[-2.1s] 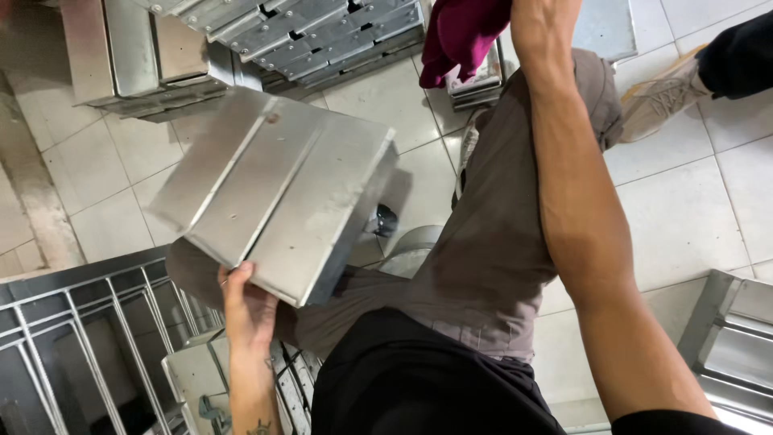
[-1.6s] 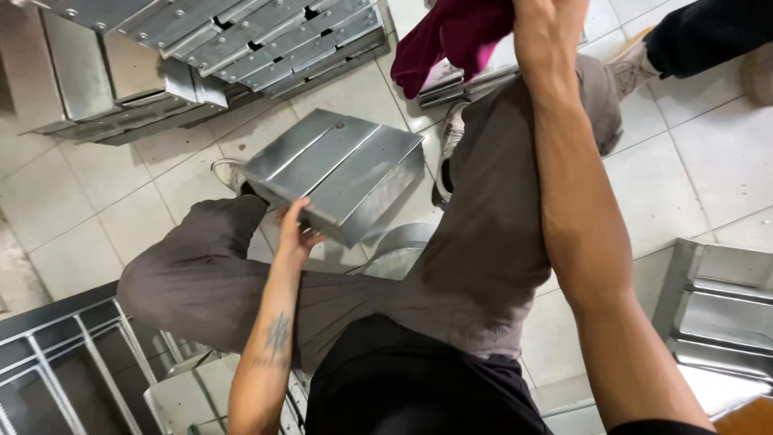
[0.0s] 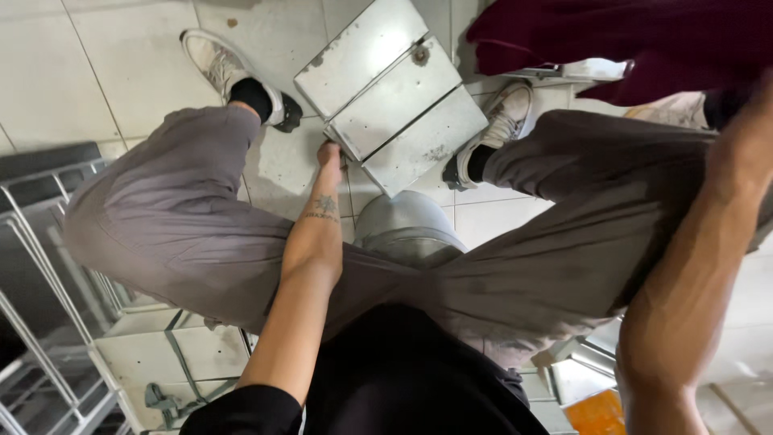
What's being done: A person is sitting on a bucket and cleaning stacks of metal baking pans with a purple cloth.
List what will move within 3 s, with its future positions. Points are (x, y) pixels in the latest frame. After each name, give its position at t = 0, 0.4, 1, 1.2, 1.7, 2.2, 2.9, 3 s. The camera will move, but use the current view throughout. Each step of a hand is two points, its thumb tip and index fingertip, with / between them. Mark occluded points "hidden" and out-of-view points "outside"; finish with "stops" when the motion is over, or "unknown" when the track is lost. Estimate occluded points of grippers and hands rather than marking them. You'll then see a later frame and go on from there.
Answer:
three-section metal loaf pan with rust spot: (389, 97) (393, 99) (406, 91) (402, 90) (413, 79) (416, 74) (390, 95) (387, 87)
purple cloth: (616, 42) (620, 10) (564, 19) stops
flat metal pan lid: hidden hidden (349, 129) (353, 114) (372, 117) (354, 113) (183, 28) (207, 16)
left hand: (340, 150)/(343, 143) (334, 147)/(346, 143) (349, 136)/(350, 136) (358, 125)/(356, 127) (371, 121)/(367, 128) (344, 110)/(339, 112) (107, 32)/(102, 38) (137, 23)/(131, 32)
right hand: outside/(744, 56) (724, 42)/(757, 17) (585, 87)/(570, 69) (449, 139)/(438, 95) (448, 139)/(446, 104) (431, 157)/(442, 107) (376, 169)/(386, 140) (377, 140)/(383, 119)

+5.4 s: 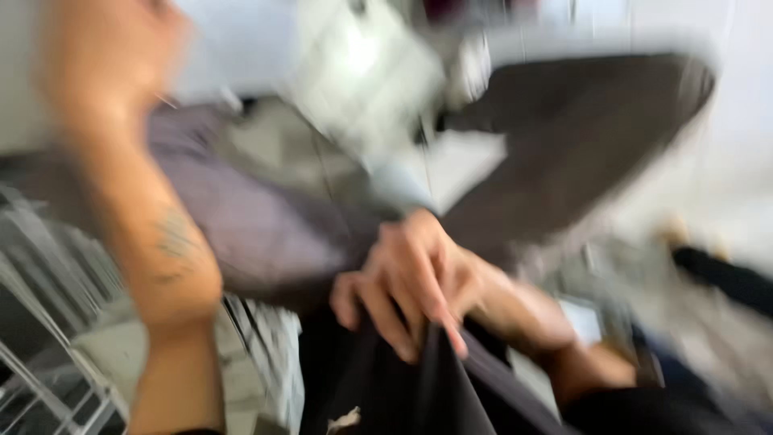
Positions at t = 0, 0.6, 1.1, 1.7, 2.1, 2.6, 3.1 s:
flat metal pan lid: (230, 48) outside outside outside outside outside outside
left hand: (158, 34)/(149, 40) outside outside outside outside outside outside
right hand: (461, 338)/(469, 370) outside outside outside outside outside (397, 4)/outside

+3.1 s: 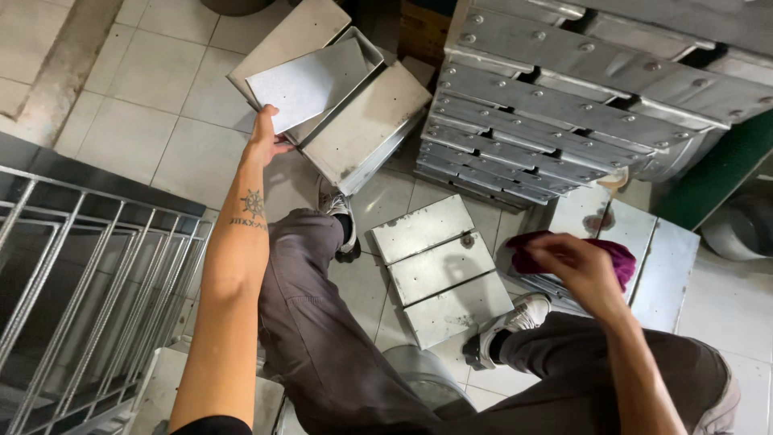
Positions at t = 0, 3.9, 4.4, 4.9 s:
flat metal pan lid: (308, 85) (334, 124) (318, 129) (293, 147)
left hand: (278, 109)/(280, 120) (280, 160)/(298, 168) (294, 170)/(288, 166) (279, 169)/(277, 170)

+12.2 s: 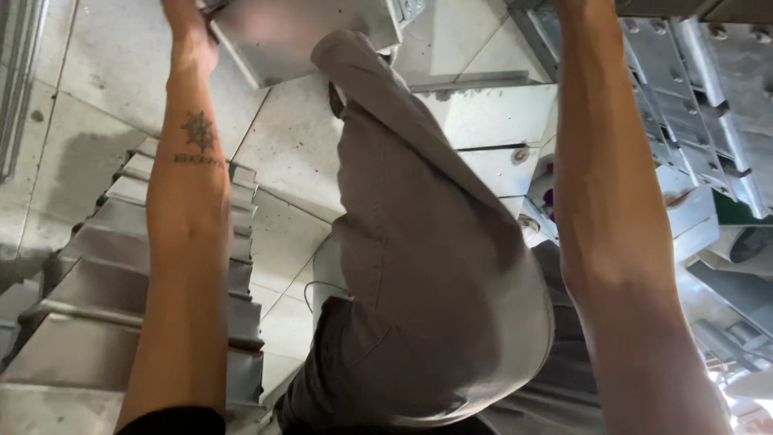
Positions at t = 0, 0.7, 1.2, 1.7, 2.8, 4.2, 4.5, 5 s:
three-section metal loaf pan with rust spot: (498, 151) (498, 151) (498, 151) (498, 151) (476, 176) (487, 177) (455, 157) (475, 173)
purple cloth: hidden (625, 240) (625, 240) (625, 240) (625, 240) (759, 363) (746, 355) (745, 363)
three-section metal loaf pan with lids: (302, 27) outside outside outside outside stops
left hand: outside outside outside outside (748, 101)/outside (522, 190)/(520, 143) (443, 163)/(423, 120) (474, 184)/(454, 168)

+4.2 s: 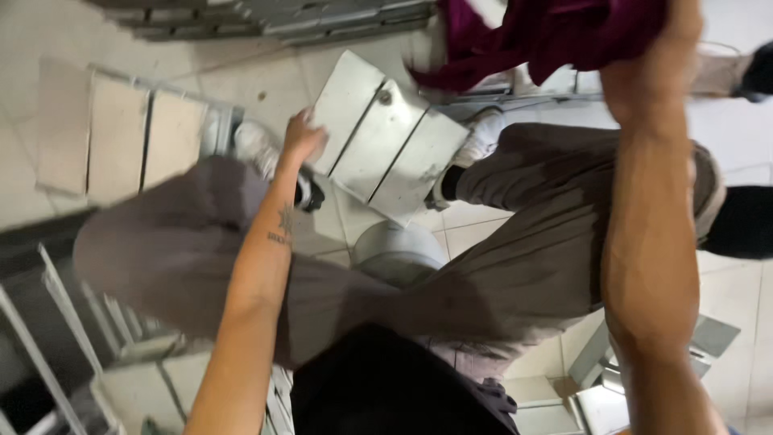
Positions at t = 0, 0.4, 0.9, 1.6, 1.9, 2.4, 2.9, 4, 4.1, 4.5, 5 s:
three-section metal loaf pan with rust spot: (380, 139) (380, 146) (381, 144) (381, 145) (337, 131) (333, 118) (332, 153) (336, 150) (343, 118) (338, 110) (334, 128)
purple cloth: (543, 36) (561, 37) (566, 43) (541, 51) (549, 51) (398, 128) (335, 97) (331, 69) (344, 144) (336, 121) (372, 205)
left hand: (327, 132)/(312, 112) (317, 163)/(290, 155) (309, 158)/(294, 161) (350, 179)/(319, 141) (350, 188)/(307, 155) (303, 144)/(308, 151) (296, 143)/(303, 129) (302, 138)/(305, 123) (310, 137)/(309, 123) (302, 131)/(306, 118) (297, 138)/(296, 116)
right hand: outside outside/(662, 1) outside/(656, 13) (653, 18)/(639, 34) (695, 10)/(650, 4) (324, 187)/(327, 158) (329, 156)/(314, 122) (302, 120)/(297, 87) (305, 206)/(303, 176) (314, 176)/(304, 157) (360, 199)/(356, 199)

